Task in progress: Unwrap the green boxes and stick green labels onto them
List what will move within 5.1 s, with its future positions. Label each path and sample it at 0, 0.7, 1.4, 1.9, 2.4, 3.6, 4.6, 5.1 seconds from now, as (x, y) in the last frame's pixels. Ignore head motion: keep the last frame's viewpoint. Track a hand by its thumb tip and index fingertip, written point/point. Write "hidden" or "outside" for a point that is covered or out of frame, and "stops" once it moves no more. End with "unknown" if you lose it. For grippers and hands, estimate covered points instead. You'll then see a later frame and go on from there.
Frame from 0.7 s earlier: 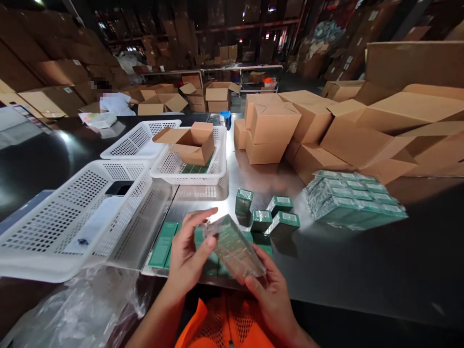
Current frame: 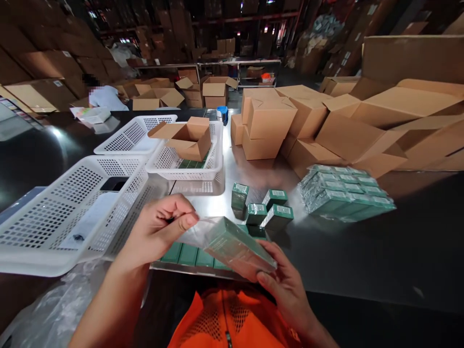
green box: (241, 251) (248, 244) (246, 255) (246, 245) (237, 236) (337, 270) (279, 254) (279, 254)
clear plastic wrapper: (225, 244) (231, 239) (243, 253) (248, 246) (240, 242) (290, 299) hidden hidden
pair of green boxes: (276, 209) (276, 209) (276, 209) (276, 209) (276, 209) (276, 209) (276, 205) (311, 253)
left hand: (200, 213)/(192, 222) (213, 225)/(224, 220) (226, 245)/(240, 227) (235, 236)/(229, 215) (223, 231)/(217, 205) (248, 306)/(252, 312) unknown
right hand: (261, 266)/(257, 242) (265, 260)/(263, 240) (258, 273)/(252, 249) (261, 264)/(257, 244) (253, 263)/(247, 237) (375, 262)/(366, 256) (279, 212)/(268, 184) (330, 258)/(327, 273)

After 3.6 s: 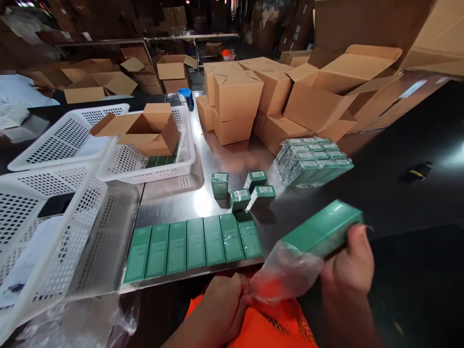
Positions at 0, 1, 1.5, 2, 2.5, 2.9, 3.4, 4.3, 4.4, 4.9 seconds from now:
green box: (321, 235) (267, 232) (267, 232) (267, 232) (263, 222) stops
pair of green boxes: (259, 190) (258, 187) (295, 223) (295, 227) (290, 222) (287, 222) (286, 224) stops
pair of green boxes: (230, 193) (230, 193) (230, 193) (230, 193) (230, 193) (230, 193) (230, 193) (226, 186) (225, 189) (292, 180)
right hand: (352, 221)/(341, 214) (261, 192)/(247, 166) (311, 223)/(309, 236) (316, 223)/(318, 233) (290, 246)/(285, 229) (289, 250)/(282, 239) (284, 242)/(277, 218) (228, 188)/(223, 171) (225, 188)/(224, 180) (310, 177)/(313, 171)

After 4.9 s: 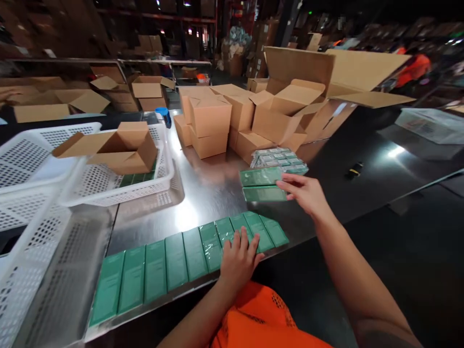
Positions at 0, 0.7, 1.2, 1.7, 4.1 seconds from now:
green box: (241, 226) (262, 229) (262, 229) (246, 235) (287, 220)
pair of green boxes: (266, 231) (285, 223) (264, 231) (264, 231) (303, 219)
pair of green boxes: (263, 185) (293, 208) (288, 219) (286, 220) hidden
row of green boxes: (175, 261) (175, 261) (175, 261) (179, 259) (232, 237)
left hand: (261, 253)/(258, 234) (235, 251)/(239, 229) unknown
right hand: (276, 181)/(278, 176) (298, 233)/(297, 217) (285, 249)/(280, 213) (280, 248)/(282, 213) (273, 161)/(273, 165)

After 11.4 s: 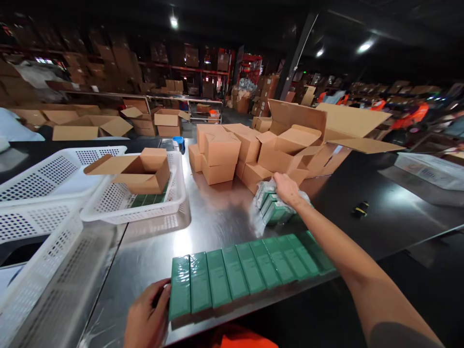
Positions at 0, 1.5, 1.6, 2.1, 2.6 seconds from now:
left hand: (169, 286)/(172, 283) (168, 288)/(173, 285) (169, 288)/(173, 285) (168, 287)/(173, 284) (159, 287)/(157, 278)
right hand: (276, 181)/(272, 181) (270, 181)/(269, 181) (274, 179)/(270, 179) (266, 176)/(269, 178) (271, 165)/(273, 169)

